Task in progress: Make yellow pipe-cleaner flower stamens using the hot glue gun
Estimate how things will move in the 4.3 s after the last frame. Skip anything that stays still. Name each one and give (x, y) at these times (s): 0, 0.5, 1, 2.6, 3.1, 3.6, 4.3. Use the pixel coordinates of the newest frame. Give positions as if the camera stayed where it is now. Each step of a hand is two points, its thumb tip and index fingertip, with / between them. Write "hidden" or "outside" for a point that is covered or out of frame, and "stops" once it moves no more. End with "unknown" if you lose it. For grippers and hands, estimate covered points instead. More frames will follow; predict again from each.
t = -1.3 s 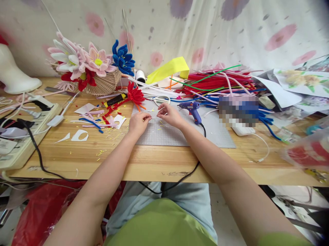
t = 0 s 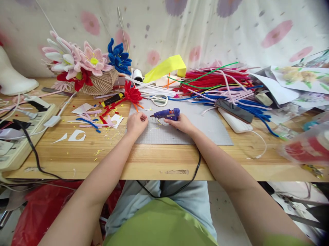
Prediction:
blue hot glue gun: (168, 115) (167, 115) (167, 115) (192, 106) stops
thin white stem: (150, 118) (151, 119) (151, 118) (134, 107) (132, 107) (129, 108) (149, 117)
small yellow fringed strip: hidden hidden hidden (140, 119) (140, 119) (140, 119) (151, 114)
left hand: (146, 119)/(146, 120) (147, 120)/(147, 120) (147, 119)/(147, 120) (134, 110)/(133, 110) (132, 109)/(131, 109) (130, 108)/(129, 109) (144, 114)/(143, 115)
right hand: (163, 120)/(165, 120) (164, 121)/(163, 118) (163, 121)/(163, 118) (186, 110)/(191, 112) (166, 109)/(165, 100) (144, 117)/(139, 111) (153, 115)/(158, 109)

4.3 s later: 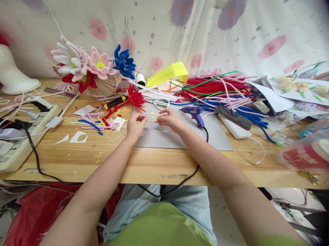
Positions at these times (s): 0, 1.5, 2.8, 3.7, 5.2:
small yellow fringed strip: (154, 118) (156, 119) (156, 124) (154, 124) (153, 121)
left hand: (147, 117)/(146, 118) (155, 120)/(154, 119) (157, 120)/(154, 118) (156, 119)/(151, 117) (154, 118)/(142, 114)

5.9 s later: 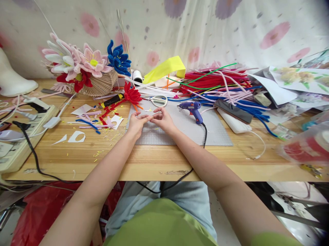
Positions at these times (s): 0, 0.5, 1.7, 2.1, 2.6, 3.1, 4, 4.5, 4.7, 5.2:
blue hot glue gun: (192, 108) (192, 108) (192, 108) (192, 108) (192, 108) (192, 108) (192, 105) (189, 104) (190, 101) (167, 114)
small yellow fringed strip: (150, 118) (150, 118) (150, 118) (150, 118) (150, 119) (149, 121) (142, 119) (142, 120) (143, 120) (145, 121)
left hand: (152, 116)/(141, 112) (151, 116)/(141, 107) (153, 117)/(140, 110) (152, 115)/(142, 110) (152, 116)/(140, 109) (151, 115)/(140, 109) (143, 113)/(132, 107) (143, 114)/(132, 108) (144, 115)/(134, 109) (146, 117)/(136, 111)
right hand: (149, 119)/(155, 112) (151, 119)/(156, 112) (149, 121)/(155, 113) (150, 120)/(156, 113) (150, 120)/(156, 113) (151, 119)/(157, 113) (192, 119)/(202, 118) (185, 110)/(189, 111) (181, 106)/(183, 107) (163, 120)/(164, 118)

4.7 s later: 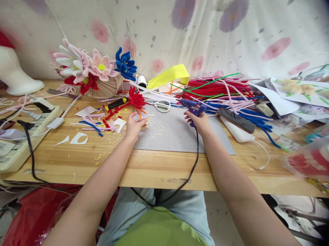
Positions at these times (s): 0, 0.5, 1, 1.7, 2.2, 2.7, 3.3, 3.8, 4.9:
blue hot glue gun: (194, 107) (171, 120) (169, 121) (169, 122) (169, 121) (169, 121) (169, 122) (186, 115) (195, 113)
right hand: (185, 112)/(186, 113) (167, 125)/(167, 124) (165, 127)/(165, 124) (165, 127)/(165, 124) (165, 128)/(165, 124) (165, 127)/(165, 123) (166, 128)/(166, 125) (179, 119)/(183, 122) (170, 114)/(172, 106)

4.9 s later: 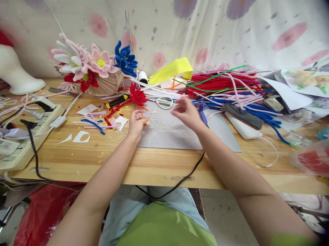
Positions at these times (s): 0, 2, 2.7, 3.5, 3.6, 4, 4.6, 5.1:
thin white stem: (153, 120) (159, 120) (162, 119) (152, 120) (154, 120) (154, 120) (155, 119) (152, 113)
small yellow fringed strip: (148, 122) (156, 119) (159, 118) (148, 122) (149, 120) (147, 119) (146, 118) (144, 116)
left hand: (150, 118)/(142, 112) (160, 116)/(155, 111) (161, 115)/(157, 106) (148, 118)/(145, 107) (150, 119)/(150, 109) (149, 120)/(151, 110) (151, 119)/(152, 107) (146, 115)/(147, 106)
right hand: (172, 111)/(175, 102) (177, 108)/(177, 105) (175, 111)/(172, 108) (164, 115)/(163, 113) (163, 116)/(161, 113) (164, 115)/(162, 113) (158, 121)/(157, 114) (160, 120)/(157, 112)

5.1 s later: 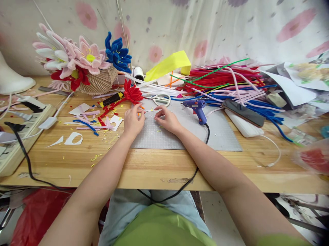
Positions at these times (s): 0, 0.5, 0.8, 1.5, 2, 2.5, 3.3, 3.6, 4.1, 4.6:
thin white stem: (149, 111) (146, 111) (149, 119) (164, 110) (156, 114) (147, 118) (147, 112) (149, 112) (145, 114) (141, 114)
left hand: (142, 114)/(143, 104) (139, 106)/(140, 105) (141, 105)/(146, 108) (122, 100)/(123, 104) (115, 98)/(119, 102) (147, 112)/(145, 112) (143, 113)/(139, 108) (127, 101)/(128, 104) (134, 103)/(141, 106) (135, 103)/(143, 107)
right hand: (156, 119)/(154, 111) (156, 119)/(154, 112) (153, 120)/(153, 114) (166, 111)/(169, 109) (140, 124)/(138, 113) (148, 119)/(148, 106) (153, 115)/(149, 108) (153, 117)/(151, 110) (148, 117)/(143, 110) (144, 117)/(141, 114)

